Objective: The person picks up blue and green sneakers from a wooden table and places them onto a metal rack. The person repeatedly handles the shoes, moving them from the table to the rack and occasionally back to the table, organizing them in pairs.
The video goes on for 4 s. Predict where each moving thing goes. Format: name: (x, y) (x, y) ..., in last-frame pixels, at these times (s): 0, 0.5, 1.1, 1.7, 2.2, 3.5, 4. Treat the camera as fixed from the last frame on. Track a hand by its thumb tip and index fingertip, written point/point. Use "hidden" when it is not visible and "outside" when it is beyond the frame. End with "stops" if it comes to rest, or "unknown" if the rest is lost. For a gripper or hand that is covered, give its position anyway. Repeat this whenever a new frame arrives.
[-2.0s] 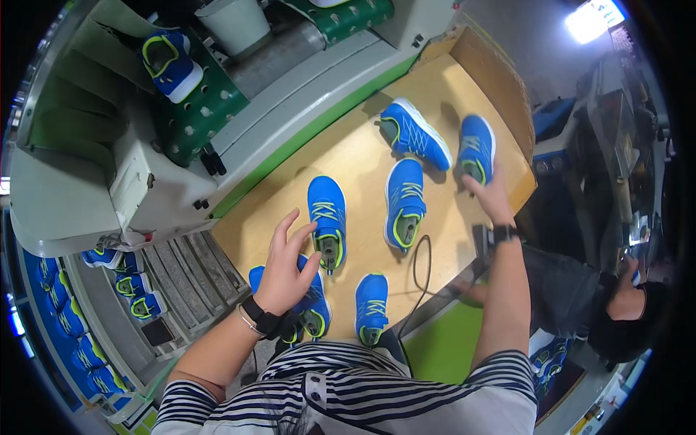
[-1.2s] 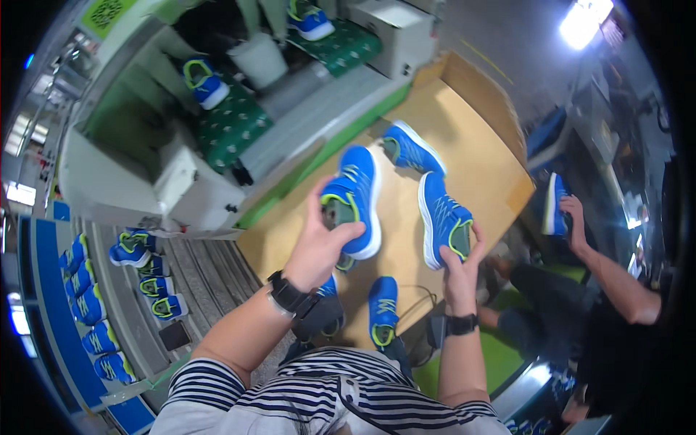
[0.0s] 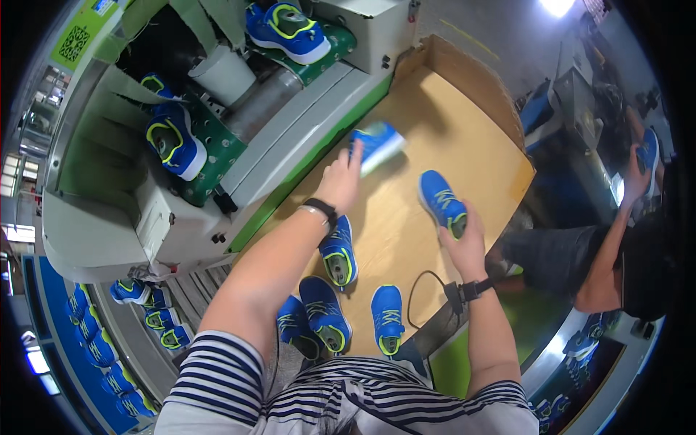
blue and green sneaker: (375, 147) (368, 219) stops
blue and green sneaker: (387, 319) (387, 319) (387, 319) (396, 323) (289, 365) (163, 271) (124, 198)
blue and green sneaker: (442, 202) (423, 171) (394, 138) stops
left hand: (352, 181)/(356, 145) (296, 227)/(296, 217) (286, 319)/(299, 314) (280, 323)/(272, 310) (279, 355)/(284, 323) (208, 373)/(201, 368) (208, 386)/(206, 387)
right hand: (445, 230)/(466, 201) (431, 193)/(441, 162) (420, 270)/(430, 245) (398, 336)/(424, 300) (320, 385)/(308, 341) (173, 279)/(177, 242) (136, 201)/(128, 178)

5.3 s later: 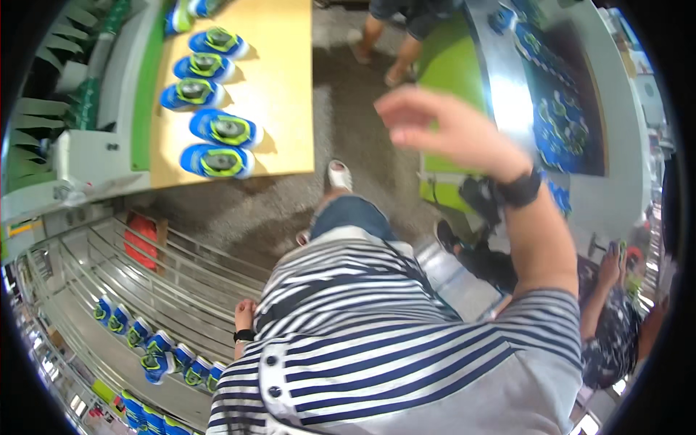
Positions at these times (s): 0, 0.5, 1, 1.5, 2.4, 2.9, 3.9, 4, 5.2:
blue and green sneaker: (193, 95) (193, 95) (193, 95) (193, 95) (59, 94) (50, 75) stops
blue and green sneaker: (177, 18) (177, 18) (177, 18) (177, 18) (177, 18) (177, 18) (177, 18) (170, 4) (210, 40)
blue and green sneaker: hidden outside outside outside outside (78, 12) stops
blue and green sneaker: hidden hidden hidden hidden outside outside (168, 111) (171, 122) (219, 208)
left hand: (250, 299)/(252, 300) (205, 188)/(202, 185) (193, 147)/(192, 144) (185, 97)/(169, 96) (68, 80)/(46, 109) (152, 96)/(138, 93) (165, 84)/(140, 107) (166, 99)/(143, 118) (213, 194)/(193, 198)
right hand: (397, 139)/(384, 111) (336, 109)/(329, 96) (234, 6)/(257, 10) (225, 1)/outside outside outside (179, 45)/(168, 32) (176, 45)/(165, 29) (258, 9)/outside

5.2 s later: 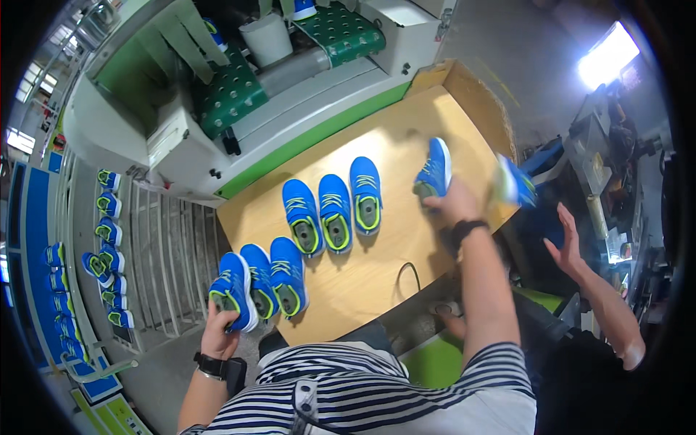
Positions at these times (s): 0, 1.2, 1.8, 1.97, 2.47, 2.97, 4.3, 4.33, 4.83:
blue and green sneaker: (301, 217) (301, 217) (301, 217) (301, 217) (301, 217) (301, 217) (297, 208) (297, 207) (299, 34)
blue and green sneaker: (234, 290) (173, 294) (98, 241) (99, 217) (106, 153) (111, 163) (98, 164) stops
blue and green sneaker: (434, 171) (367, 308) (389, 295) (385, 299) (374, 307) (375, 308) (227, 69) (232, 68) (210, 39)
left hand: (234, 315)/(224, 283) (191, 299)/(192, 264) (123, 230)/(119, 215) (123, 204)/(121, 191) (131, 143)/(119, 154) (124, 149)/(111, 165) (249, 79)/(208, 65) (248, 72)/(205, 62) (263, 152)/(242, 98)
right hand: (428, 202)/(449, 184) (370, 304)/(400, 300) (391, 295)/(422, 291) (389, 295)/(419, 295) (378, 317)/(412, 318) (369, 315)/(402, 319) (307, 239)/(323, 214) (306, 239)/(320, 214) (352, 45)/(364, 28)

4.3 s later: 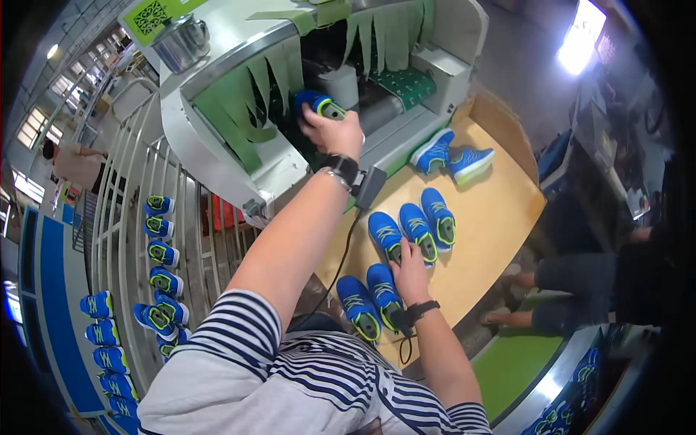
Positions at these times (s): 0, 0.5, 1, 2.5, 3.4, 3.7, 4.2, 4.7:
blue and green sneaker: (386, 236) (415, 92) (390, 63) (390, 63) hidden hidden hidden hidden
blue and green sneaker: (438, 217) (438, 217) (438, 217) (438, 217) (421, 90) (385, 68) (376, 62) (376, 62)
blue and green sneaker: (325, 113) (300, 85) (300, 85) (300, 85) (300, 85) (300, 85) (300, 85) hidden
blue and green sneaker: hidden hidden hidden (460, 167) (322, 112) (329, 104) stops
blue and green sneaker: hidden hidden hidden hidden hidden hidden (409, 230) (417, 206)
left hand: (348, 118)/(303, 105) (389, 183)/(362, 139) (322, 281)/(327, 271) (376, 244)/(375, 222) (330, 151)/(365, 150) (359, 176)/(382, 180) (378, 257)/(374, 233) (393, 228)/(387, 221)
right hand: (394, 264)/(405, 239) (447, 101)/(451, 88) (483, 199)/(473, 181) (480, 200)/(475, 192) (437, 112)/(457, 89) (397, 91)/(404, 64) (477, 211)/(493, 195) (410, 233)/(434, 198)

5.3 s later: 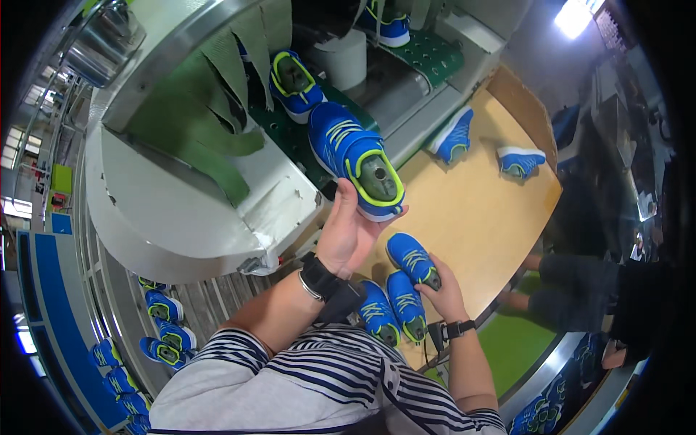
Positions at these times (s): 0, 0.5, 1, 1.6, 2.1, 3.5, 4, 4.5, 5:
blue and green sneaker: (413, 261) (450, 51) (434, 45) (434, 45) (434, 45) (434, 45) hidden hidden hidden
blue and green sneaker: (520, 161) (520, 161) (520, 171) (436, 254) (436, 254) (449, 235) (410, 43) (403, 32) (403, 32)
blue and green sneaker: (357, 160) (351, 139) (337, 118) (337, 118) (337, 118) (337, 118) hidden hidden hidden
blue and green sneaker: hidden hidden hidden hidden (419, 192) (354, 165) (326, 134) (328, 91) (328, 91)
left hand: (335, 178)/(376, 163) (380, 190)/(380, 160) (378, 201)/(376, 174) (396, 254)/(400, 247) (383, 254)/(380, 239) (327, 174)/(370, 155) (351, 173)/(379, 163) (376, 239)/(377, 229) (386, 269)/(379, 229)
right hand: (418, 285)/(431, 257) (455, 70)/(476, 46) (512, 160)/(518, 160) (461, 289)/(463, 270) (482, 287)/(492, 273) (451, 255)/(471, 232) (418, 71)/(430, 29) (476, 259)/(487, 248) (477, 142)/(498, 147)

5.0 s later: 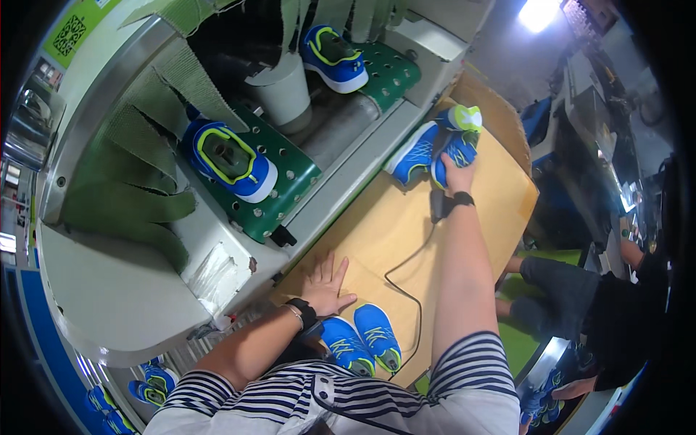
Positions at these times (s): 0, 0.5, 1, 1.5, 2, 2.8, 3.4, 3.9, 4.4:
blue and green sneaker: (413, 152) (413, 152) (402, 220) (388, 258) (411, 275) stops
blue and green sneaker: (457, 154) (441, 263) (441, 263) (441, 263) (445, 259) (443, 257) (430, 90) (364, 64) hidden
blue and green sneaker: (459, 117) (459, 117) (459, 117) (459, 117) (459, 117) (388, 271) (255, 200) (239, 166) (239, 166)
blue and green sneaker: hidden hidden hidden hidden hidden (428, 177) (428, 177) (427, 184) (477, 310)
left hand: (354, 299)/(343, 259) (354, 302)/(343, 261) (350, 298)/(340, 258) (392, 260)/(367, 226) (427, 203)/(416, 188) (349, 291)/(345, 249) (291, 208)/(219, 178) (363, 270)/(352, 232) (383, 287)/(387, 265)
right hand: (442, 153)/(464, 155) (441, 181)/(449, 173) (388, 232)/(418, 217) (545, 321)/(560, 318) (431, 282)/(453, 260) (430, 272)/(452, 253) (438, 111)/(465, 70) (444, 212)/(457, 192) (493, 266)/(495, 253)

